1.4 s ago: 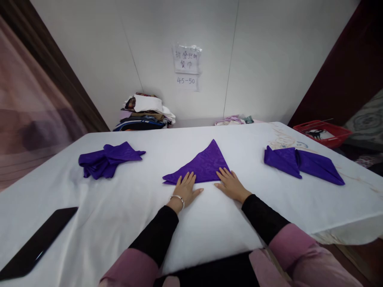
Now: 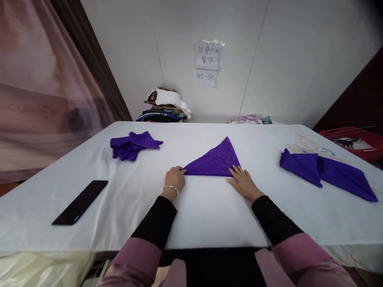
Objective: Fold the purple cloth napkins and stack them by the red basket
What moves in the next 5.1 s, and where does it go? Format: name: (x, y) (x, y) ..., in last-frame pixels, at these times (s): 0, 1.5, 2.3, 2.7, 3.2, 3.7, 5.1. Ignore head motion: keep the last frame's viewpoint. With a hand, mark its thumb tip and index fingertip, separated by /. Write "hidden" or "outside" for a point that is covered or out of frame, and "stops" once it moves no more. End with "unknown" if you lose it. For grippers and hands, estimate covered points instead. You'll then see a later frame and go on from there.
left hand: (181, 175)/(187, 171) (209, 171)/(203, 162) (208, 172)/(203, 163) (207, 173)/(203, 163) (208, 172)/(203, 163) (208, 172)/(203, 162) (193, 177)/(194, 169)
right hand: (227, 179)/(229, 169) (218, 171)/(219, 163) (221, 147)/(226, 142) (222, 143)/(227, 139) (224, 144)/(228, 141) (224, 183)/(223, 170) unknown

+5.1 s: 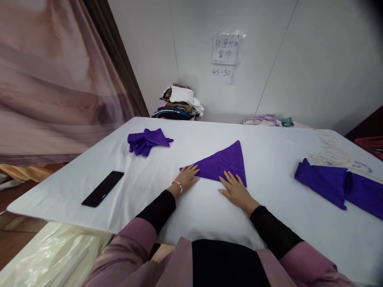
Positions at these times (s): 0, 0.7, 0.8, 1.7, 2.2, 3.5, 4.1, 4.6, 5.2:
left hand: (198, 178)/(200, 170) (183, 170)/(190, 168) (184, 170)/(189, 168) (191, 162)/(193, 162) (206, 135)/(205, 137) (224, 139)/(222, 141) (224, 141)/(221, 141) (225, 140)/(225, 141) (226, 142)/(223, 139)

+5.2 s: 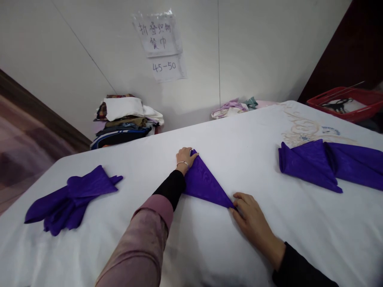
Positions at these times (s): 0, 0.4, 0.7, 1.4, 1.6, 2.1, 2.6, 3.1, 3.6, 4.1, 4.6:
purple cloth napkin: (203, 183) (202, 182) (200, 182) (204, 174) (207, 160) (214, 206) (211, 206) (207, 206) stops
left hand: (197, 153)/(192, 149) (196, 155)/(197, 153) (193, 156)/(193, 155) (186, 146)/(186, 141) (170, 148)/(173, 137) (174, 229)/(181, 227) (179, 222)/(183, 217) (167, 226)/(176, 219) (162, 230)/(171, 218) (166, 224)/(173, 214) (170, 228)/(178, 218)
right hand: (233, 209)/(233, 208) (233, 206)/(232, 203) (234, 205)/(233, 207) (245, 192)/(243, 190) (258, 181)/(251, 172) (267, 217)/(254, 213) (248, 225)/(240, 208) (241, 234)/(234, 210) (237, 238)/(230, 211) unknown

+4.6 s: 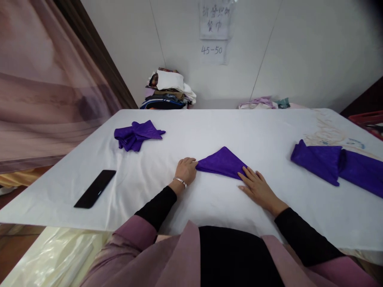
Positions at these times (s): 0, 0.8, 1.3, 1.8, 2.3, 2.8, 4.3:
left hand: (195, 167)/(201, 164) (226, 174)/(228, 160) (229, 173)/(227, 160) (229, 171)/(227, 159) (228, 169)/(227, 159) (230, 175)/(227, 160) (255, 180)/(259, 177)
right hand: (240, 187)/(238, 173) (216, 167)/(218, 154) (252, 165)/(251, 156) (261, 181)/(256, 175) (264, 179)/(260, 180) (267, 183)/(267, 189) (268, 183)/(266, 183)

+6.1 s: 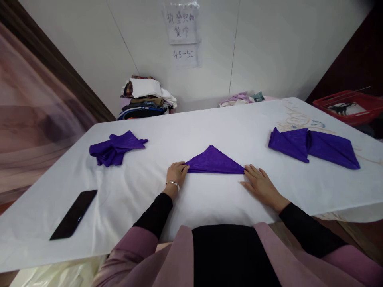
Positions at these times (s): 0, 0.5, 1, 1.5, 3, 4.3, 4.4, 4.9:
left hand: (188, 166)/(188, 166) (188, 166)/(185, 166) (188, 168)/(186, 162) (214, 171)/(212, 160) stops
right hand: (243, 182)/(242, 173) (242, 170)/(244, 175) (235, 170)/(231, 170) (210, 164)/(207, 155) (257, 166)/(254, 162) (251, 170)/(247, 168) stops

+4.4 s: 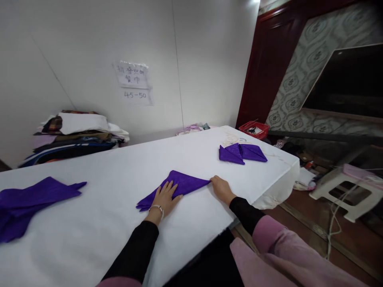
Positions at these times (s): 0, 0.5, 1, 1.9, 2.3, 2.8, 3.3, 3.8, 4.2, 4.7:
left hand: (181, 195)/(177, 184) (182, 195)/(178, 185) (183, 196)/(179, 185) (184, 196)/(179, 185) (182, 198)/(179, 186) (142, 201)/(142, 196) (142, 209)/(148, 202) (141, 209)/(148, 207) stops
right hand: (213, 182)/(210, 182) (213, 183)/(211, 183) (211, 184)/(209, 183) (210, 183)/(206, 178) (178, 198)/(176, 186) (178, 200)/(177, 188) stops

